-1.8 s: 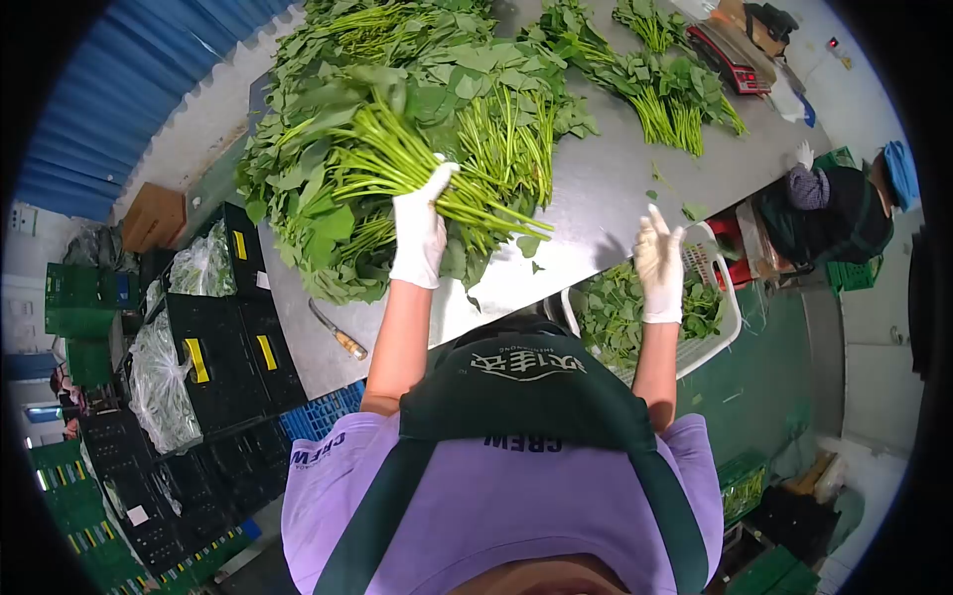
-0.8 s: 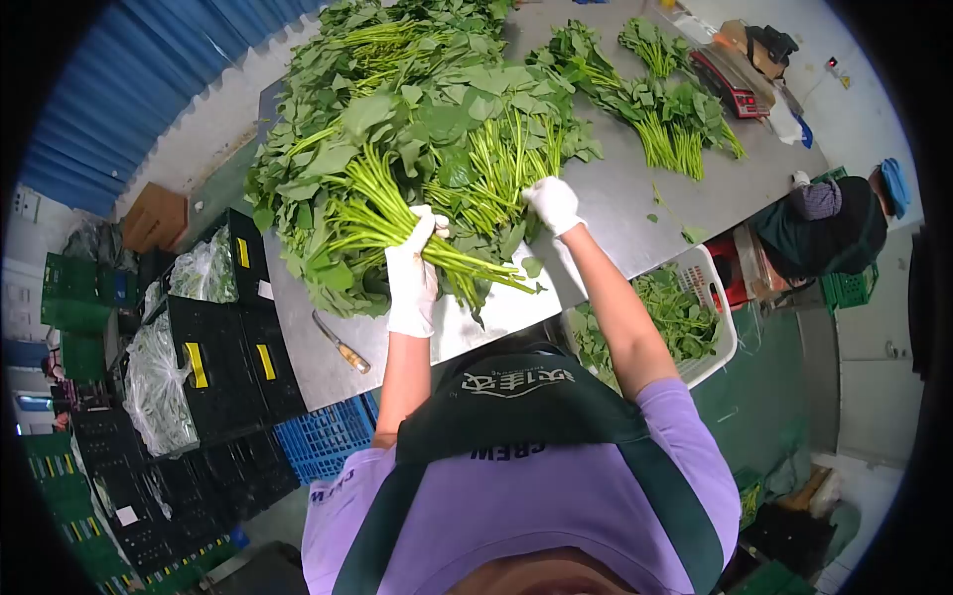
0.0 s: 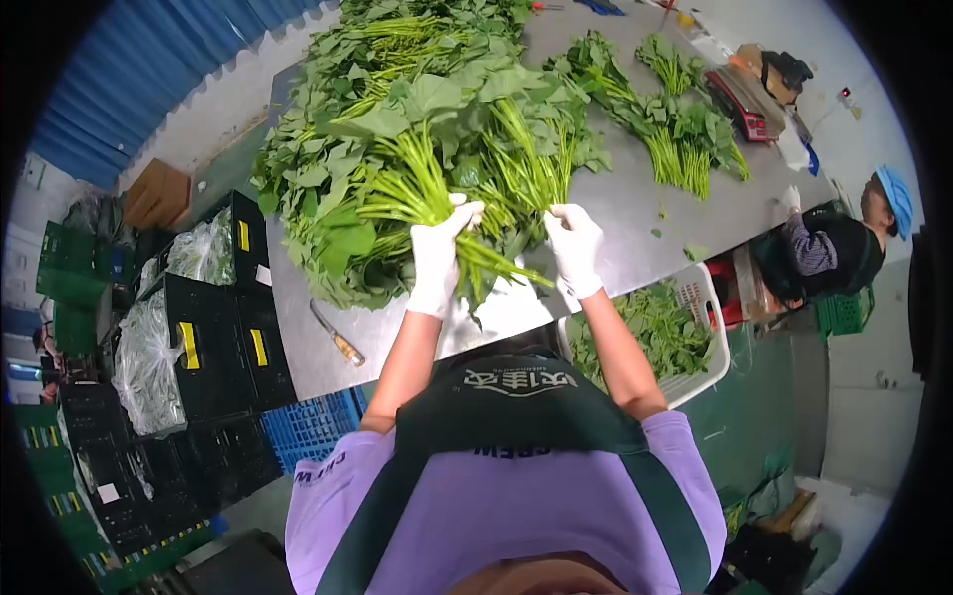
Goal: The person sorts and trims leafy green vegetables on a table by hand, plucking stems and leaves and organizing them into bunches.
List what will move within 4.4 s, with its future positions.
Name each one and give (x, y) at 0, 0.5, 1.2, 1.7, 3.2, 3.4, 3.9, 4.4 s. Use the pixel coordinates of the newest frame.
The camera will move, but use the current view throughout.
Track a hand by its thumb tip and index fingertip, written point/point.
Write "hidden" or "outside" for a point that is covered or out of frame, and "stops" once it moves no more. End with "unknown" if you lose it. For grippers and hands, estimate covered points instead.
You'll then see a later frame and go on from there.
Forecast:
large bunch of leafy green stems: (417, 186) (406, 201) (379, 198) (400, 194) (466, 190) (468, 186) (497, 185) (518, 190)
left hand: (469, 207)/(461, 198) (456, 217)/(447, 205) (444, 216)/(432, 203) (463, 226)/(446, 213) (519, 224)/(513, 213) (521, 216)/(513, 206) (546, 224)/(533, 208) (561, 240)/(554, 224)
right hand: (546, 218)/(551, 217) (504, 246)/(510, 227) (667, 245)/(647, 223) (584, 231)/(579, 225) (618, 272)/(609, 263) (662, 276)/(655, 260) (586, 252)/(583, 248) (584, 261)/(588, 261)

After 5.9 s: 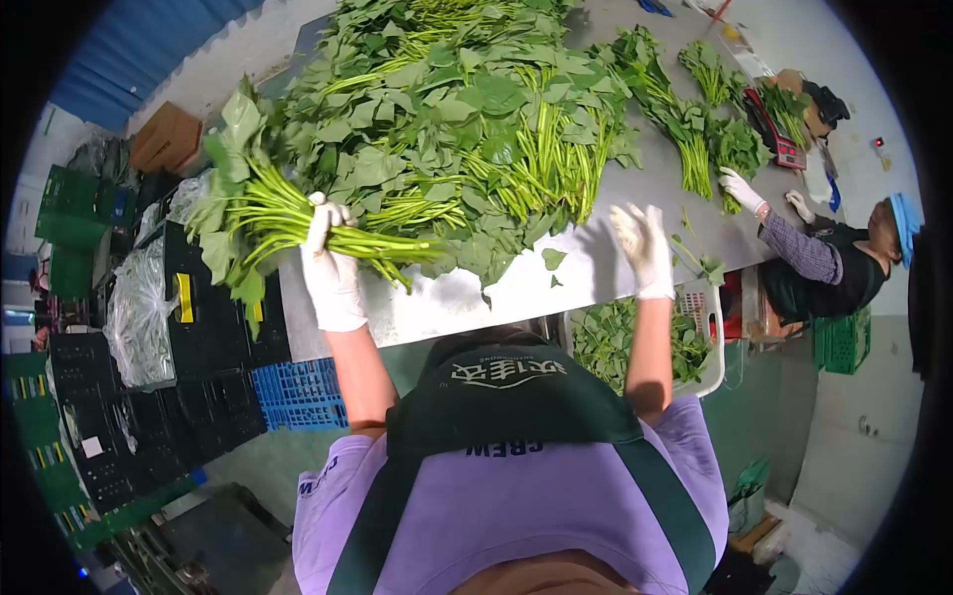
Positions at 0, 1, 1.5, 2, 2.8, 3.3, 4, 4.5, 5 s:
large bunch of leafy green stems: (290, 211) (431, 156) (497, 164) (394, 158) (378, 167) (461, 149) (409, 160) (368, 179) (342, 182)
curved stem with broad leaves: hidden hidden hidden hidden hidden hidden hidden (549, 141) (538, 115)
left hand: (329, 209)/(322, 197) (486, 190)/(478, 173) (543, 210)/(538, 195) (455, 181)/(444, 168) (436, 191)/(429, 181) (509, 188)/(505, 174) (462, 180)/(456, 172) (413, 196)/(409, 188) (393, 199)/(391, 195)
right hand: (649, 211)/(628, 205) (560, 238)/(555, 226) (551, 241)/(544, 226) (712, 249)/(688, 228) (570, 180)/(572, 184) (542, 248)/(548, 243) (693, 261)/(678, 246) (538, 176)/(550, 184) (578, 143)/(563, 157)

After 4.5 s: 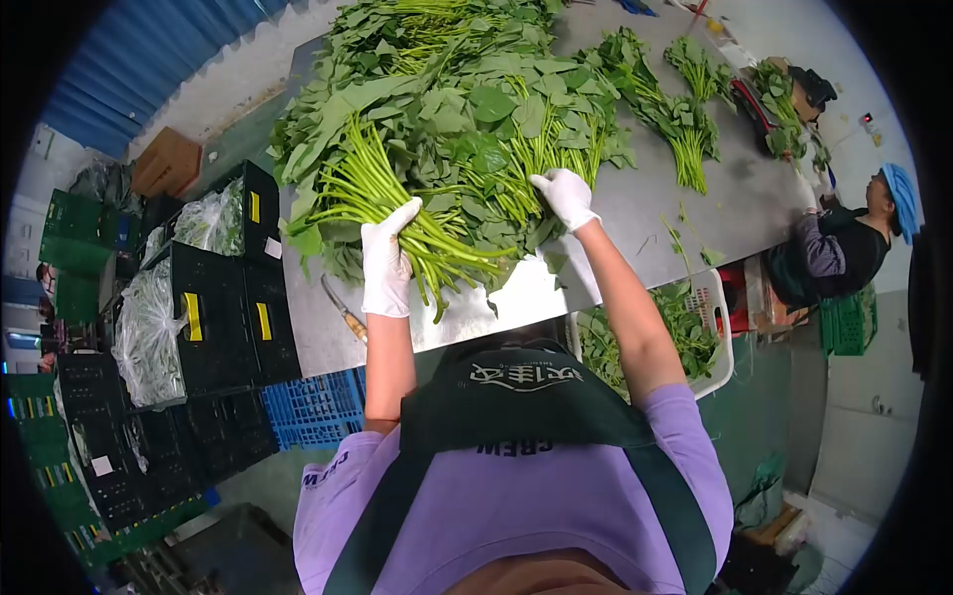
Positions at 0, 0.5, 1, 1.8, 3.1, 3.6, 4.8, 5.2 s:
large bunch of leafy green stems: (369, 190) (345, 194) (395, 173) (469, 160) (414, 162) (472, 176) (344, 200) (331, 223)
curved stem with broad leaves: (542, 146) (529, 120) (591, 74) hidden hidden hidden hidden hidden
left hand: (413, 204)/(409, 197) (394, 208)/(393, 204) (439, 196)/(438, 191) (516, 198)/(507, 185) (466, 178)/(466, 166) (531, 216)/(521, 190) (400, 215)/(385, 202) (383, 237)/(362, 213)
right hand: (533, 181)/(546, 188) (569, 145)/(556, 159) (589, 191)/(572, 191) (546, 256)/(539, 237) (729, 285)/(699, 249) (521, 194)/(526, 177) (643, 218)/(633, 204) (515, 180)/(527, 183)

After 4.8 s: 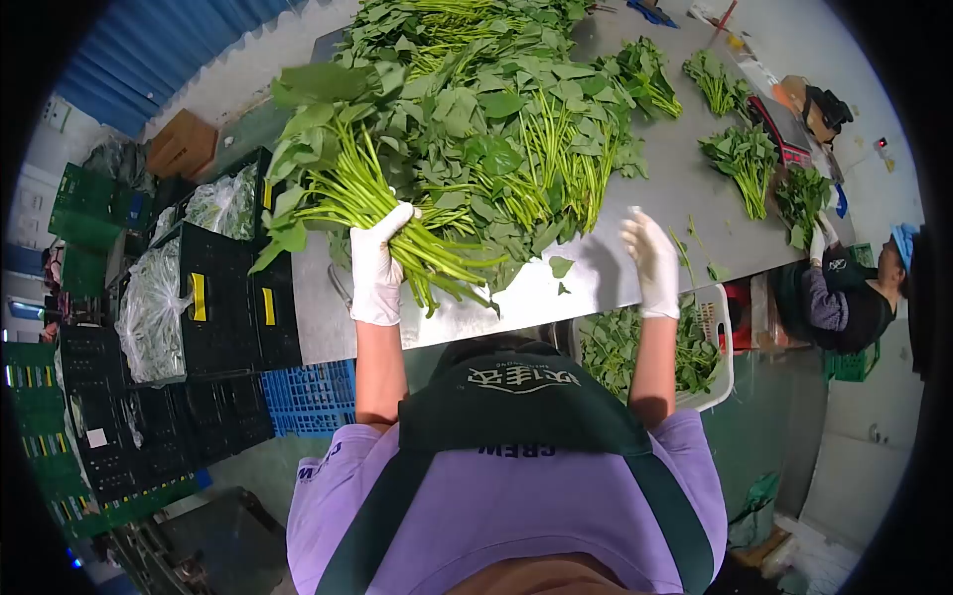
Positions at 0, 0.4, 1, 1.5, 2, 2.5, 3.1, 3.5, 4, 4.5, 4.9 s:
large bunch of leafy green stems: (354, 190) (340, 212) (353, 205) (400, 192) (403, 189) (453, 179) (517, 174) (410, 138) (431, 170) (483, 173) (513, 167)
few leafy green stems: hidden (550, 137) (555, 67) (557, 116) (452, 144) hidden hidden hidden hidden hidden hidden
thin leafy sprig: hidden hidden hidden hidden hidden hidden (639, 222) (625, 326) hidden hidden hidden
leafy green stem: hidden hidden hidden hidden hidden hidden hidden (606, 200) (610, 174) (626, 159) (572, 180)
left hand: (408, 209)/(394, 195) (390, 229)/(372, 205) (392, 218)/(385, 196) (443, 209)/(436, 197) (456, 206)/(454, 197) (499, 225)/(499, 213) (551, 217)/(550, 209) (450, 161)/(450, 154) (467, 198)/(462, 191) (517, 199)/(522, 194) (548, 196)/(548, 186)
right hand: (649, 227)/(640, 213) (525, 182)/(537, 186) (579, 122)/(583, 122) (545, 187)/(548, 178) (504, 216)/(501, 207) (522, 230)/(531, 195) (584, 234)/(576, 225) (647, 332)/(648, 309) (629, 227)/(617, 228) (607, 247)/(587, 240) (581, 267)/(566, 263)

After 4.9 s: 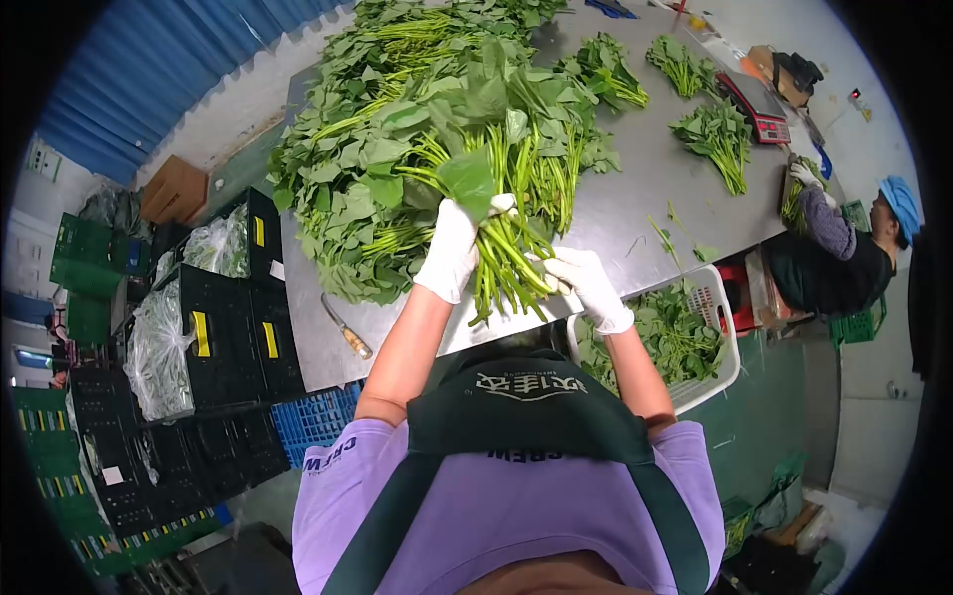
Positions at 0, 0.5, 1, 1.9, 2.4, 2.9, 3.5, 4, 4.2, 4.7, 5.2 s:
large bunch of leafy green stems: (466, 176) (476, 178) (512, 167) (551, 159) (565, 180) (468, 113) (536, 165) (417, 151) (411, 160) (322, 233) (302, 265)
sprig with small leaves: hidden hidden hidden (669, 246) (669, 291) (636, 348) hidden hidden hidden hidden hidden
broad dark green leaf: (469, 181) (466, 213) (506, 208) (541, 178) (571, 215) (469, 127) (574, 212) (617, 334) hidden hidden hidden
leafy green stem: hidden hidden hidden hidden hidden hidden hidden hidden hidden (511, 156) (508, 62)
left hand: (503, 198)/(503, 189) (512, 213)/(506, 203) (548, 219)/(537, 206) (585, 204)/(577, 198) (606, 238)/(598, 226) (518, 144)/(504, 133) (582, 222)/(575, 208) (452, 159)/(453, 157) (438, 179)/(438, 168) (354, 246)/(345, 218) (331, 266)/(319, 245)
right hand: (548, 262)/(534, 261) (547, 276)/(540, 282) (566, 263)/(573, 234) (636, 275)/(623, 273) (642, 313)/(634, 317) (636, 355)/(654, 343) (605, 226)/(594, 214) (639, 345)/(647, 335) (629, 326)/(642, 306) (516, 212)/(520, 205) (548, 121)/(545, 116)

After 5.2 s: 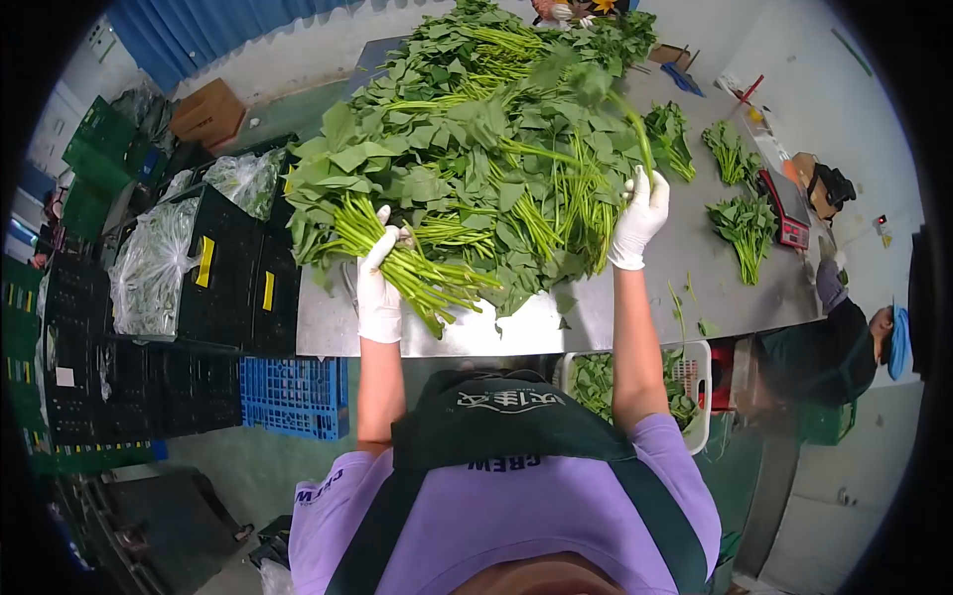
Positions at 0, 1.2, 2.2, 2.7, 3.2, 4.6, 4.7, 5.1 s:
large bunch of leafy green stems: (362, 226) (493, 196) (419, 187) (495, 184) (536, 203) (630, 235) (631, 238) (576, 215)
long leafy green stem: hidden hidden (549, 182) (647, 164) hidden hidden hidden hidden
left hand: (394, 237)/(384, 212) (535, 236)/(528, 219) (450, 206)/(451, 196) (526, 208)/(526, 207) (554, 238)/(561, 230) (653, 294)/(647, 281) (655, 287)/(648, 274) (601, 252)/(600, 246)
right hand: (633, 175)/(632, 171) (549, 258)/(545, 254) (599, 212)/(600, 207) (607, 238)/(597, 226) (576, 285)/(579, 271) (658, 326)/(652, 320) (657, 329)/(651, 322) (647, 326)/(635, 327)

